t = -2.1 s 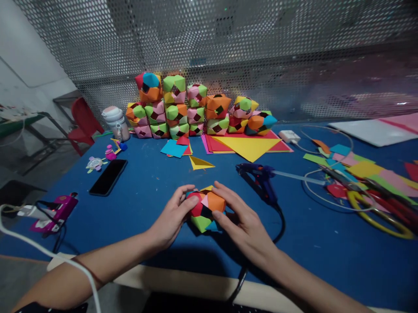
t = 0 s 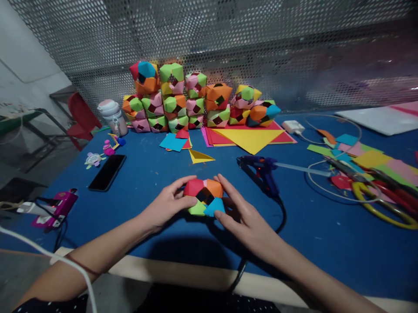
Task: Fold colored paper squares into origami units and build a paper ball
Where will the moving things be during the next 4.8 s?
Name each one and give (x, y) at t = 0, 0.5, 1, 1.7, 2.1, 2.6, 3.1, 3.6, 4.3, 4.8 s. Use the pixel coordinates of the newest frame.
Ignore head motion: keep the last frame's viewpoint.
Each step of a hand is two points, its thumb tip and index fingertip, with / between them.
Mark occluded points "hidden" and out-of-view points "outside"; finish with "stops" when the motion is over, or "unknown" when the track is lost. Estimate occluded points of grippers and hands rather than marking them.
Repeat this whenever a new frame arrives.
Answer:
multicolored origami paper ball: (204, 197) (204, 199) (203, 198) (200, 201) (200, 204) (202, 204) (203, 209) (204, 214) (209, 205) (207, 198)
left hand: (199, 199)/(198, 178) (197, 198)/(199, 180) (198, 192)/(196, 175) (196, 195)/(195, 179) (202, 201)/(196, 182) (191, 184)/(196, 184) (191, 184)/(202, 190) (192, 185)/(203, 194) (192, 188)/(193, 176) (204, 200)/(197, 175)
right hand: (217, 210)/(217, 176) (218, 210)/(217, 177) (216, 209)/(218, 176) (211, 214)/(211, 180) (211, 212)/(209, 181) (210, 227)/(213, 179) (208, 229)/(207, 185) (205, 242)/(207, 187) (212, 220)/(214, 184) (221, 205)/(216, 176)

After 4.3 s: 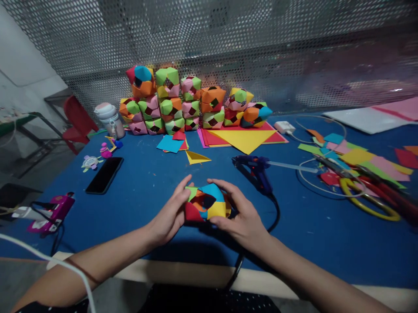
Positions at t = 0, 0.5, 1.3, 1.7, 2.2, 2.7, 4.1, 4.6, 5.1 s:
multicolored origami paper ball: (206, 203) (204, 197) (198, 196) (195, 196) (197, 198) stops
left hand: (189, 187)/(190, 176) (201, 199)/(194, 175) (192, 190)/(192, 175) (191, 192)/(189, 176) (188, 189)/(190, 178) (187, 187)/(190, 178) (198, 198)/(194, 179) (190, 191)/(190, 178) (191, 193)/(192, 177)
right hand: (208, 218)/(210, 183) (217, 203)/(212, 175) (217, 207)/(212, 179) (210, 212)/(204, 190) (210, 213)/(205, 194) (210, 211)/(204, 194) (209, 208)/(205, 209) (208, 214)/(207, 187) (206, 216)/(206, 182)

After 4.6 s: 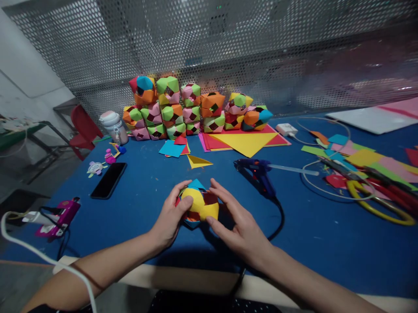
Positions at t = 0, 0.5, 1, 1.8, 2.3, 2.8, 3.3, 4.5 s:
multicolored origami paper ball: (199, 203) (201, 203) (197, 201) (200, 201) (201, 202) (200, 202) (205, 208) (199, 184)
left hand: (191, 195)/(191, 182) (192, 197)/(194, 182) (180, 194)/(186, 176) (180, 197)/(188, 178) (186, 210)/(185, 178) (184, 202)/(186, 174) (185, 190)/(195, 182) (190, 169)/(190, 158)
right hand: (210, 218)/(208, 191) (208, 220)/(207, 186) (214, 221)/(211, 190) (214, 225)/(216, 191) (216, 223)/(216, 190) (211, 230)/(217, 188) (211, 220)/(209, 184) (204, 172)/(200, 160)

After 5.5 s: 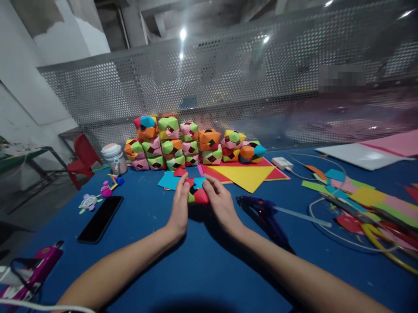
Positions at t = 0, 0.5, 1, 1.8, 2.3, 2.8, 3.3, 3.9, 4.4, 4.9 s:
multicolored origami paper ball: (197, 190) (199, 194) (200, 200) (200, 210) (199, 210) (190, 198) (190, 198) (194, 202) (199, 198) (197, 210)
left hand: (187, 181)/(190, 174) (194, 188)/(190, 181) (188, 189)/(192, 185) (192, 193)/(200, 195) (189, 193)/(203, 195) (178, 181)/(194, 185) (179, 180)/(195, 185) (185, 181)/(203, 193) (197, 190)/(192, 178) (191, 190)/(195, 192)
right hand: (205, 182)/(201, 177) (196, 198)/(202, 180) (197, 206)/(203, 181) (209, 192)/(203, 188) (209, 193)/(198, 191) (201, 196)/(195, 183) (200, 197)/(194, 187) (198, 208)/(192, 183) (211, 183)/(203, 178) (205, 193)/(197, 187)

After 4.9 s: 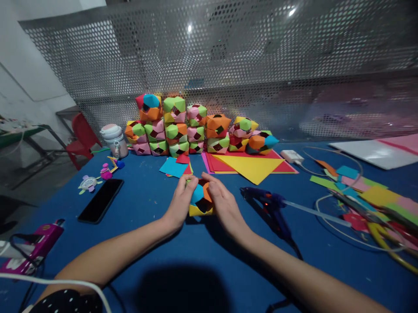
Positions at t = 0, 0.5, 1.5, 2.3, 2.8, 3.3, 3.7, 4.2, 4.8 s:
multicolored origami paper ball: (200, 198) (200, 197) (207, 193) (245, 171) (272, 129) (279, 117) (279, 116) (274, 115) (271, 114)
left hand: (195, 178)/(199, 180) (194, 182)/(197, 176) (193, 177)/(199, 168) (209, 147)/(217, 141) (205, 149)/(217, 146) (230, 151)/(233, 146) (245, 138)/(254, 131) (242, 136)/(248, 128) (245, 136)/(251, 130)
right hand: (210, 182)/(201, 175) (213, 183)/(203, 178) (223, 174)/(207, 167) (235, 152)/(229, 133) unknown

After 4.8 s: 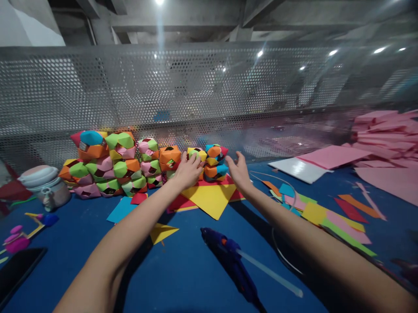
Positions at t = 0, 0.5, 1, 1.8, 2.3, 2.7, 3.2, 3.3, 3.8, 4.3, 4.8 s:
dark blue hot glue gun: (229, 252) (229, 252) (229, 252) (229, 252) (229, 252) (230, 254) (269, 233) (265, 229) (255, 236) (248, 238) (248, 238)
small folded yellow paper triangle: (161, 232) (161, 232) (161, 232) (161, 232) (161, 232) (161, 232) (161, 232) (161, 232) (161, 232) (185, 286) (188, 233)
left hand: (199, 172)/(204, 165) (198, 172)/(201, 167) (198, 173)/(200, 170) (197, 177)/(199, 175) (164, 198)/(167, 191) (145, 232)/(149, 226) (145, 246)/(151, 237) (147, 246)/(152, 237) (149, 234)/(157, 222) (171, 279)/(173, 276) (136, 216)/(138, 208)

